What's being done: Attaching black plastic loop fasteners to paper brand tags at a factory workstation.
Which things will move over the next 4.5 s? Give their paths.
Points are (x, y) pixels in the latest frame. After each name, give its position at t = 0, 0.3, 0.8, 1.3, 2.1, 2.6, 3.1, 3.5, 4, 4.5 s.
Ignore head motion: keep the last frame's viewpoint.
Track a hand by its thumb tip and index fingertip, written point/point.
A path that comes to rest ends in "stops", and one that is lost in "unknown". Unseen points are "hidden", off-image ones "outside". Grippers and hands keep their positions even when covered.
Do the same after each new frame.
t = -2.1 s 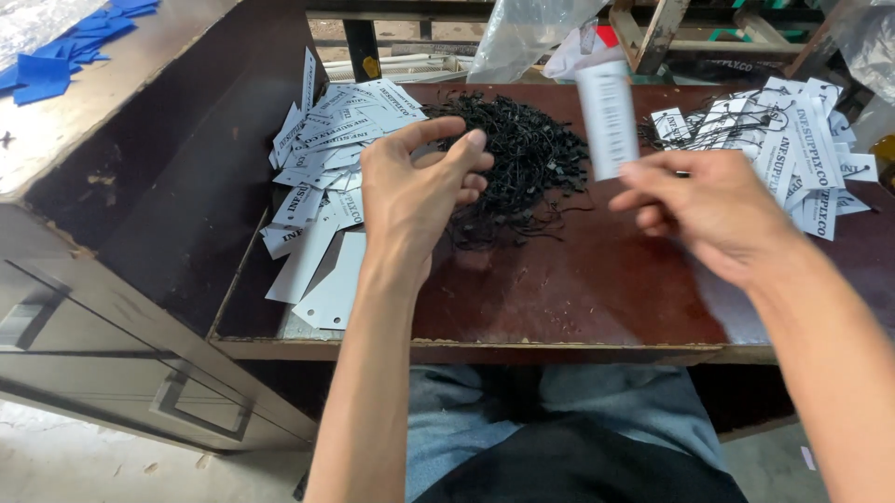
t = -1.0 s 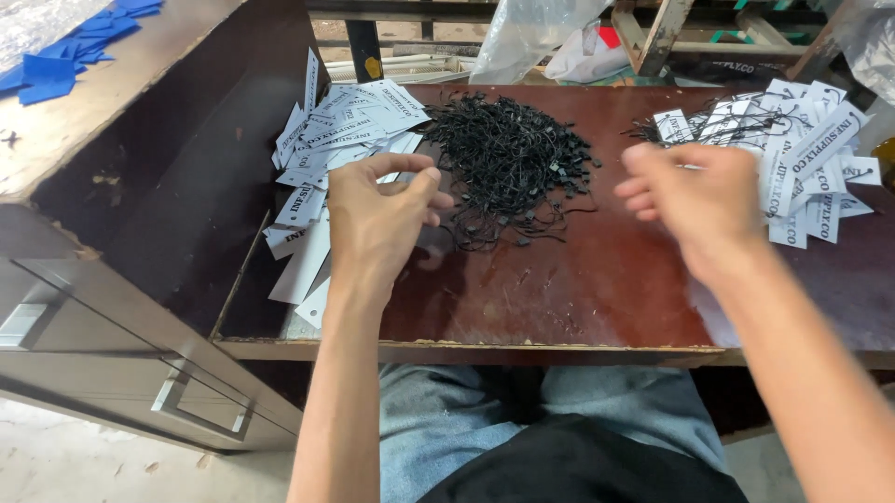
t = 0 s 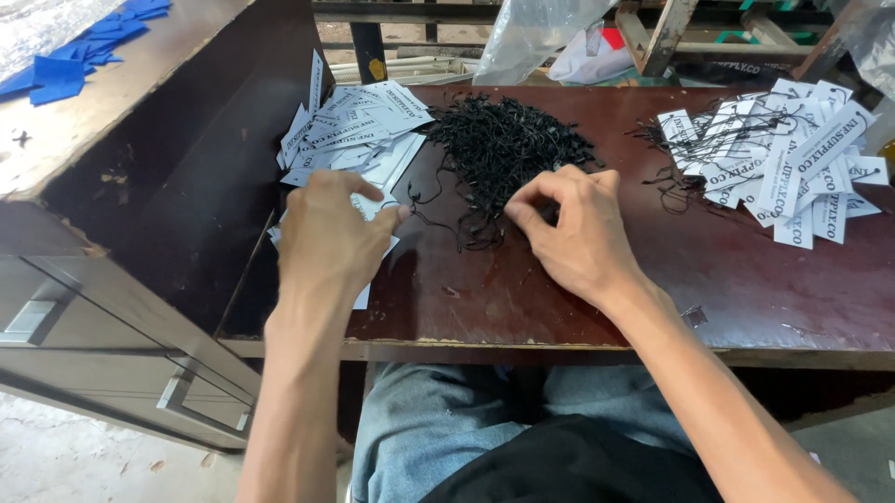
black loop fastener: hidden hidden hidden hidden (553, 239) (541, 249) (537, 226) (527, 251) stops
left hand: (391, 212)/(375, 197) (483, 199)/(477, 169) (469, 187)/(483, 186) (455, 184)/(465, 181) (475, 132)/(480, 125) (503, 165)/(499, 158) (516, 209)/(528, 191) (363, 188)/(372, 170) (306, 224)/(290, 193) (334, 223)/(230, 144)
right hand: (514, 206)/(518, 211) (517, 179)/(520, 189) (510, 194)/(516, 188) (535, 176)/(531, 171) (547, 218)/(559, 210) (546, 221)/(542, 221) (530, 193)/(532, 191) (565, 188)/(567, 191) (557, 181)/(575, 181) (557, 182)/(573, 185)

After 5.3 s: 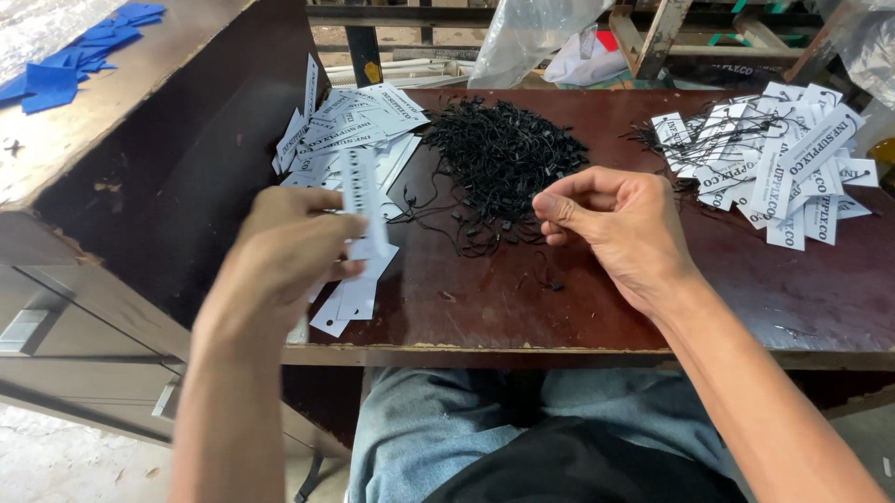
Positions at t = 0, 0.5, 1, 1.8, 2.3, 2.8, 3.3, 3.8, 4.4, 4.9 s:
white paper brand tag: (362, 203) (461, 178) (479, 176) (473, 179) (469, 172) (451, 169) (404, 163) (403, 161) (522, 204) (752, 94)
black loop fastener: (538, 254) (523, 254) (526, 256) (524, 249) (519, 211) (515, 189) (511, 181) (504, 192) (474, 231) hidden
left hand: (353, 234)/(347, 215) (479, 204)/(463, 193) (498, 200)/(480, 193) (493, 204)/(484, 199) (480, 195)/(475, 195) (463, 182)/(454, 187) (417, 178)/(404, 182) (407, 181)/(407, 180) (494, 202)/(494, 196) (483, 180)/(484, 168)
right hand: (533, 196)/(542, 199) (524, 219)/(527, 188) (513, 212)/(520, 183) (510, 214)/(511, 199) (532, 186)/(534, 175) (560, 183)/(564, 167) (596, 177)/(600, 163) (587, 184)/(588, 178) (565, 192)/(563, 194) (794, 119)/(792, 124)

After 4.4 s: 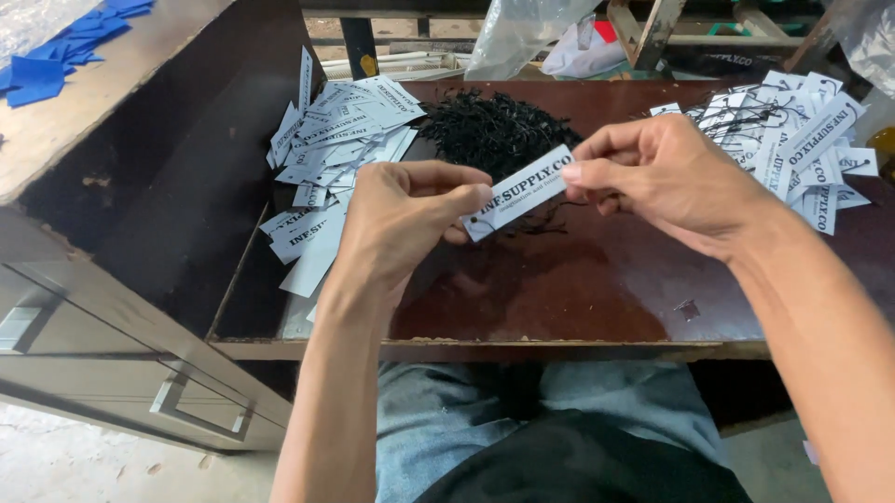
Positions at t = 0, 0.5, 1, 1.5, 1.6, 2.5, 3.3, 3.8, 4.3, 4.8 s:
white paper brand tag: (520, 193) (753, 80) (796, 127) (796, 137) stops
black loop fastener: hidden hidden hidden hidden hidden (451, 227) (489, 222) (490, 204) (487, 202) (505, 202)
left hand: (492, 192)/(492, 186) (480, 169)/(481, 158) (469, 181)/(475, 175) (404, 184)/(414, 186) (384, 179)/(398, 182) (416, 190)/(432, 186) (497, 174)/(504, 171) (471, 150)/(460, 132) (457, 141)/(445, 133) (454, 160)/(435, 148)
right hand: (564, 182)/(562, 184) (796, 106)/(793, 111) (827, 122)/(832, 146) (631, 166)/(637, 181) (578, 180)/(587, 192) (445, 214)/(455, 210) (488, 218)/(492, 220) (508, 265)/(519, 274) (525, 265)/(532, 270) (565, 210)/(568, 215)

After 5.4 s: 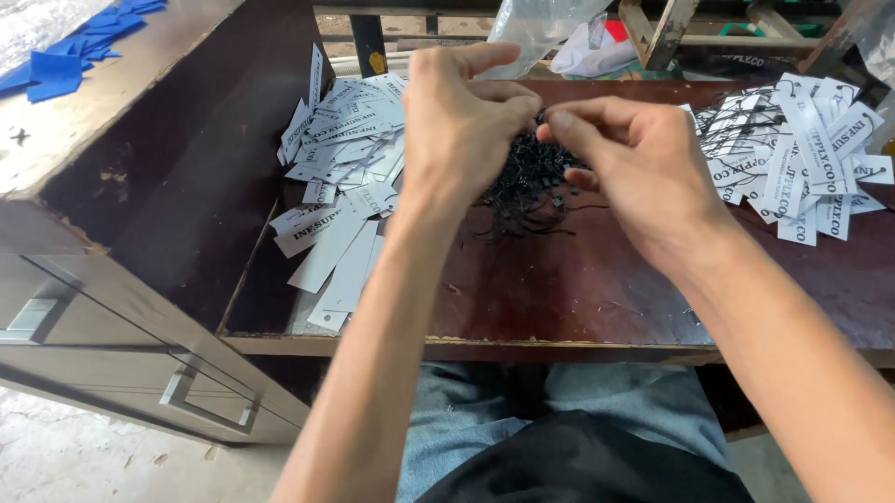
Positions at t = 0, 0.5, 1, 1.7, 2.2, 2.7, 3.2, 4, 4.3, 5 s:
white paper brand tag: (310, 229) (310, 229) hidden hidden hidden hidden (347, 225) (493, 209) (495, 220) (493, 225)
black loop fastener: (540, 126) (556, 127) (578, 177) (568, 195) (568, 195) (568, 197) (552, 199) hidden hidden hidden
left hand: (530, 106)/(518, 55) (560, 108)/(545, 72) (418, 158)/(416, 132) (333, 180)/(334, 162) (327, 198)/(318, 165) (315, 213)/(294, 174) (351, 252)/(321, 204) (492, 259)/(461, 207) (503, 169)/(491, 167) (515, 174)/(513, 166)
right hand: (549, 118)/(541, 115) (559, 115)/(559, 114) (587, 152)/(590, 149) (575, 167)/(580, 156) (574, 170)/(580, 158) (575, 171)/(581, 159) (551, 180)/(556, 168) (516, 183)/(519, 180) (518, 192)/(516, 185) (526, 192)/(536, 160)

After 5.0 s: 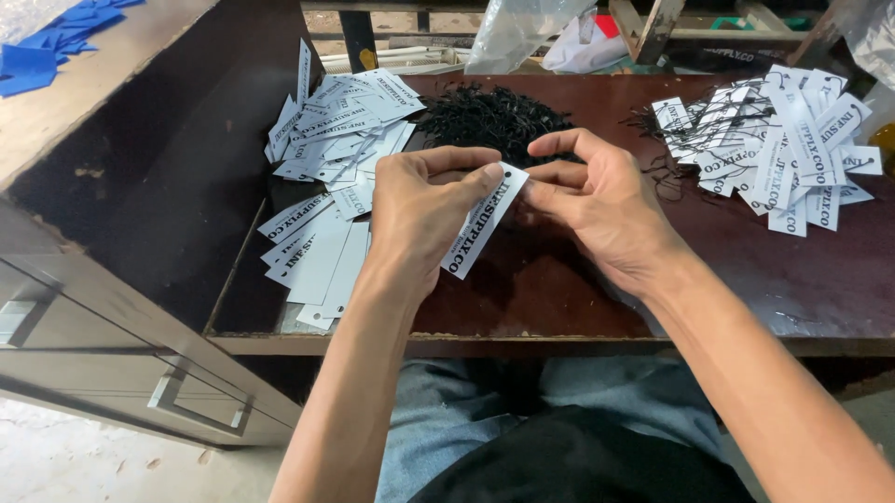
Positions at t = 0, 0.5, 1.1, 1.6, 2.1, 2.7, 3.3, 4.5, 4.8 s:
white paper brand tag: (484, 221) (483, 229) (483, 235) (487, 234) (485, 226) (459, 211) (433, 205) (488, 162) (597, 114)
black loop fastener: hidden hidden hidden (510, 190) (522, 164) (523, 151) (516, 161) (452, 128) (576, 83)
left hand: (506, 168)/(504, 161) (504, 177)/(502, 180) (500, 182)/(506, 184) (499, 182)/(505, 185) (481, 178)/(489, 181) (450, 164)/(457, 165) (417, 165)/(423, 166) (445, 140)/(442, 148) (458, 141)/(453, 148)
right hand: (517, 187)/(527, 155) (520, 194)/(522, 163) (503, 193)/(501, 179) (509, 187)/(506, 177) (557, 153)/(556, 150) (606, 148)/(604, 148) (614, 161)/(615, 162) (537, 195)/(533, 206) (638, 159)/(632, 155)

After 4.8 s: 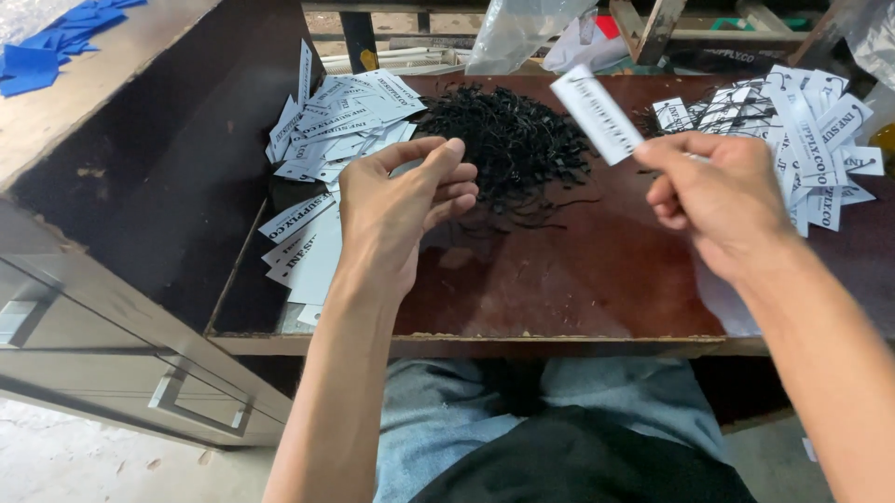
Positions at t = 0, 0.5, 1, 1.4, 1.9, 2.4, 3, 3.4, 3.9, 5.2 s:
white paper brand tag: (597, 115) (715, 135) (700, 133) (700, 133) (700, 133) (700, 133) (700, 133) (700, 133) (700, 133) hidden
black loop fastener: (576, 84) (680, 116) (665, 113) (665, 113) (665, 113) (665, 113) hidden hidden hidden hidden
black loop fastener: hidden hidden hidden (499, 189) (527, 153) (522, 155) (533, 149) (521, 165) (552, 159) (561, 156)
left hand: (458, 142)/(454, 149) (455, 158)/(456, 158) (463, 185)/(473, 188) (488, 162)/(492, 155) (524, 147)/(519, 140) (515, 143)/(502, 121) (533, 129)/(552, 160) (512, 141)/(518, 145) (558, 159)/(562, 168) (558, 238)/(537, 246)
right hand: (638, 160)/(632, 155) (771, 147)/(770, 162) (611, 179)/(604, 183) (505, 188)/(502, 179) (523, 158)/(511, 148) (527, 171)/(523, 142) (520, 156)/(524, 142) (525, 163)/(523, 167) (546, 121)/(526, 160) (572, 73)/(567, 75)

